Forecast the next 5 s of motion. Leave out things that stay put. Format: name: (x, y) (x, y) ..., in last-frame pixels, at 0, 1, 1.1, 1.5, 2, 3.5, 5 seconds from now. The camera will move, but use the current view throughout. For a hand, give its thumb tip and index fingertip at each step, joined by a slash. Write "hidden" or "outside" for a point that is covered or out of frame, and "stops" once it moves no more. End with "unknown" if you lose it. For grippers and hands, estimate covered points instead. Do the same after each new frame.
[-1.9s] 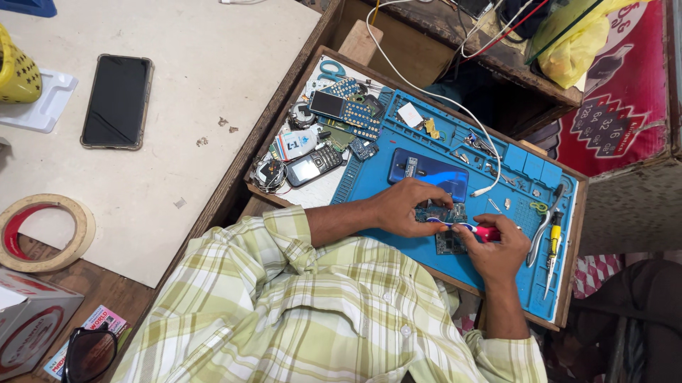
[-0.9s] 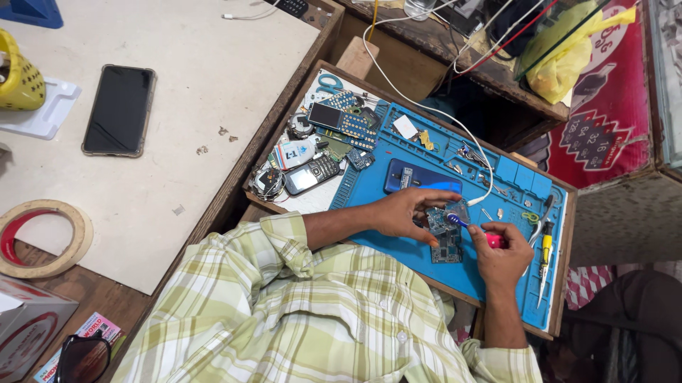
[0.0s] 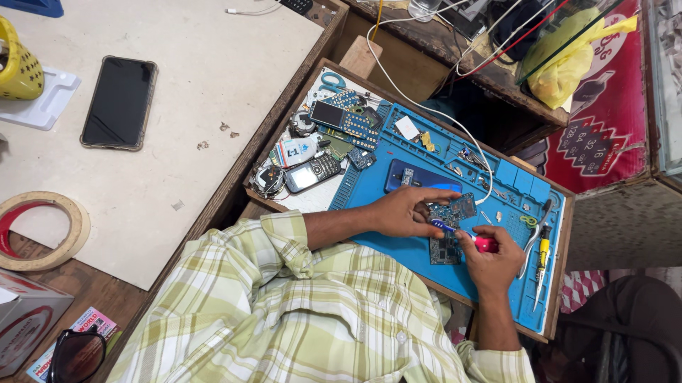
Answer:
dark phone circuit board: (451, 211) (438, 220) (438, 220) (437, 222) (440, 217) (427, 222) (442, 216)
left hand: (437, 238)/(459, 194) (439, 237)/(453, 214) (440, 236)/(454, 217) (439, 237)/(450, 220) (437, 235)/(445, 220) (418, 239)/(434, 218) (430, 239)/(450, 210)
right hand: (458, 232)/(477, 230) (453, 232)/(476, 228) (449, 233)/(472, 229) (451, 233)/(473, 229) (460, 231)/(480, 229) (442, 239)/(474, 241) (456, 228)/(480, 230)

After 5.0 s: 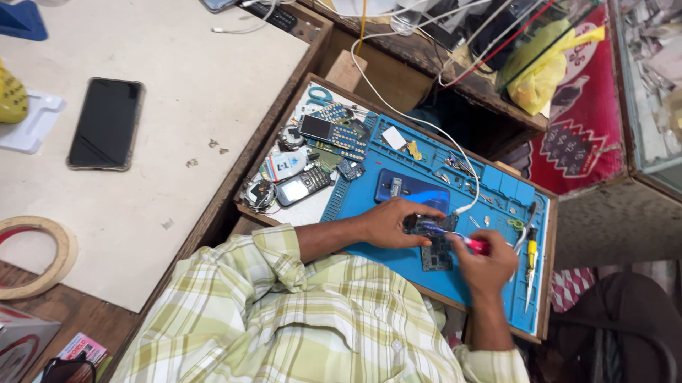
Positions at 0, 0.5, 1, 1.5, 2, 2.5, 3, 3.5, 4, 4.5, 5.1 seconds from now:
left hand: (424, 247)/(441, 218) (427, 244)/(444, 221) (433, 242)/(443, 219) (426, 252)/(440, 226) (424, 246)/(438, 230) (422, 243)/(433, 234) (419, 242)/(429, 234) (416, 242)/(425, 234) (420, 243)/(430, 235) (426, 248)/(441, 213) (422, 251)/(440, 221)
right hand: (448, 235)/(471, 236) (438, 241)/(464, 230) (451, 238)/(478, 223) (452, 240)/(486, 226) (448, 239)/(476, 224) (450, 239)/(473, 227) (451, 238)/(471, 228) (449, 240)/(468, 230) (450, 240)/(468, 231) (451, 241)/(473, 230) (452, 240)/(476, 245)

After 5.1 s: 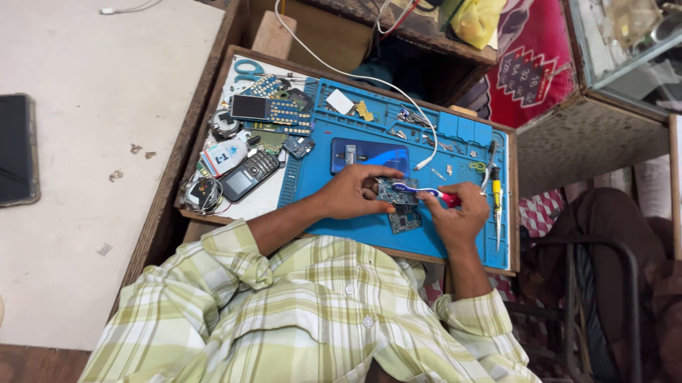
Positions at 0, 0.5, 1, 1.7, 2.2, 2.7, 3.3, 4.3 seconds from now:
toothbrush with pink handle and blue head: (426, 193) (404, 201) (396, 199) (411, 197) (424, 193) (426, 191) (425, 191) (421, 195)
dark phone circuit board: (397, 190) (389, 193) (394, 181) (402, 177) (407, 175) (404, 178) (404, 173) (395, 173)
left hand: (389, 211)/(403, 177) (379, 214)/(392, 181) (377, 209)/(390, 166) (386, 212)/(399, 167) (386, 198)/(406, 166) (387, 196)/(405, 168) (387, 189)/(401, 167) (386, 201)/(391, 145)
right hand: (419, 193)/(443, 193) (397, 206)/(425, 203) (393, 201)/(416, 203) (404, 197)/(429, 201) (419, 190)/(437, 194) (419, 189)/(439, 192) (420, 189)/(438, 196) (417, 195)/(436, 194)

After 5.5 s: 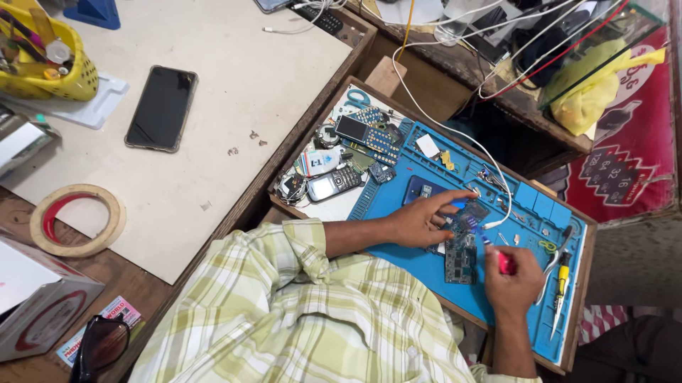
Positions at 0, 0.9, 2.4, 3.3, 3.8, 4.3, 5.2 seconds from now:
toothbrush with pink handle and blue head: (490, 246) (486, 246) (503, 242) (505, 244) (482, 247) (475, 251) (478, 251)
left hand: (447, 237)/(471, 193) (449, 238)/(479, 198) (449, 234)/(481, 206) (440, 237)/(479, 209) (444, 231)/(479, 197) (442, 232)/(476, 189) (454, 225)/(481, 203)
right hand: (489, 247)/(499, 250) (485, 246)/(495, 250) (503, 244)/(509, 252) (505, 246)/(509, 252) (483, 248)/(490, 254) (474, 252)/(486, 256) (480, 253)/(491, 257)

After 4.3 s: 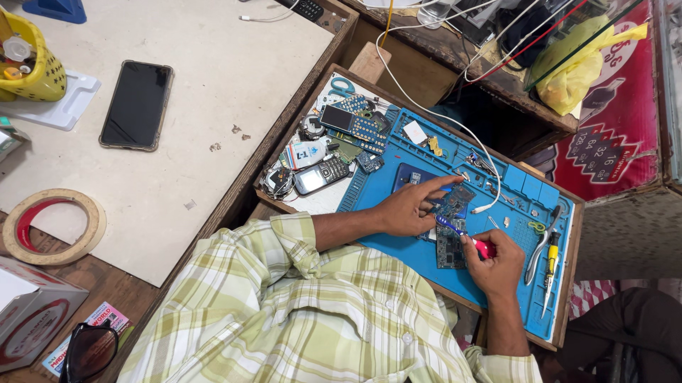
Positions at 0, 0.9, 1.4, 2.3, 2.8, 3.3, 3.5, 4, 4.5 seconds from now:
toothbrush with pink handle and blue head: (465, 236) (468, 236) (493, 228) (489, 228) (476, 234) (477, 232) (474, 233) (479, 233) (469, 235)
left hand: (431, 219)/(463, 175) (443, 212)/(468, 188) (442, 214)/(465, 187) (440, 210)/(464, 184) (433, 215)/(465, 189) (435, 215)/(466, 187) (433, 215)/(464, 185) (430, 218)/(464, 189) (432, 218)/(462, 190)
right hand: (463, 238)/(475, 241) (469, 238)/(480, 241) (494, 230)/(498, 237) (489, 230)/(497, 235) (476, 233)/(488, 236) (477, 233)/(493, 236) (473, 234)/(489, 237) stops

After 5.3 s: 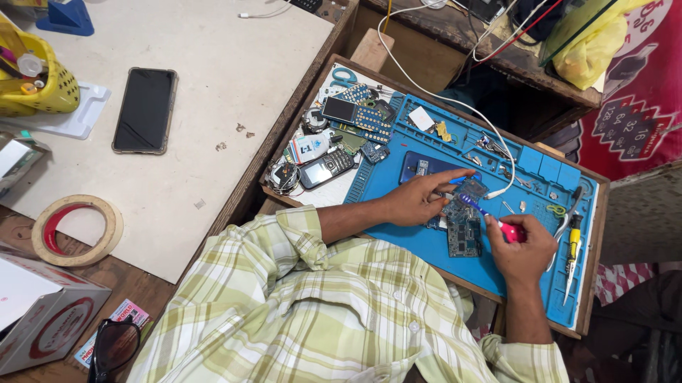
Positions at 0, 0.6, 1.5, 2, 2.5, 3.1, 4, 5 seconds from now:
left hand: (444, 202)/(476, 170) (448, 223)/(475, 173) (451, 229)/(477, 175) (450, 225)/(475, 176) (448, 234)/(482, 185) (447, 231)/(482, 182) (443, 224)/(483, 180) (448, 226)/(480, 176)

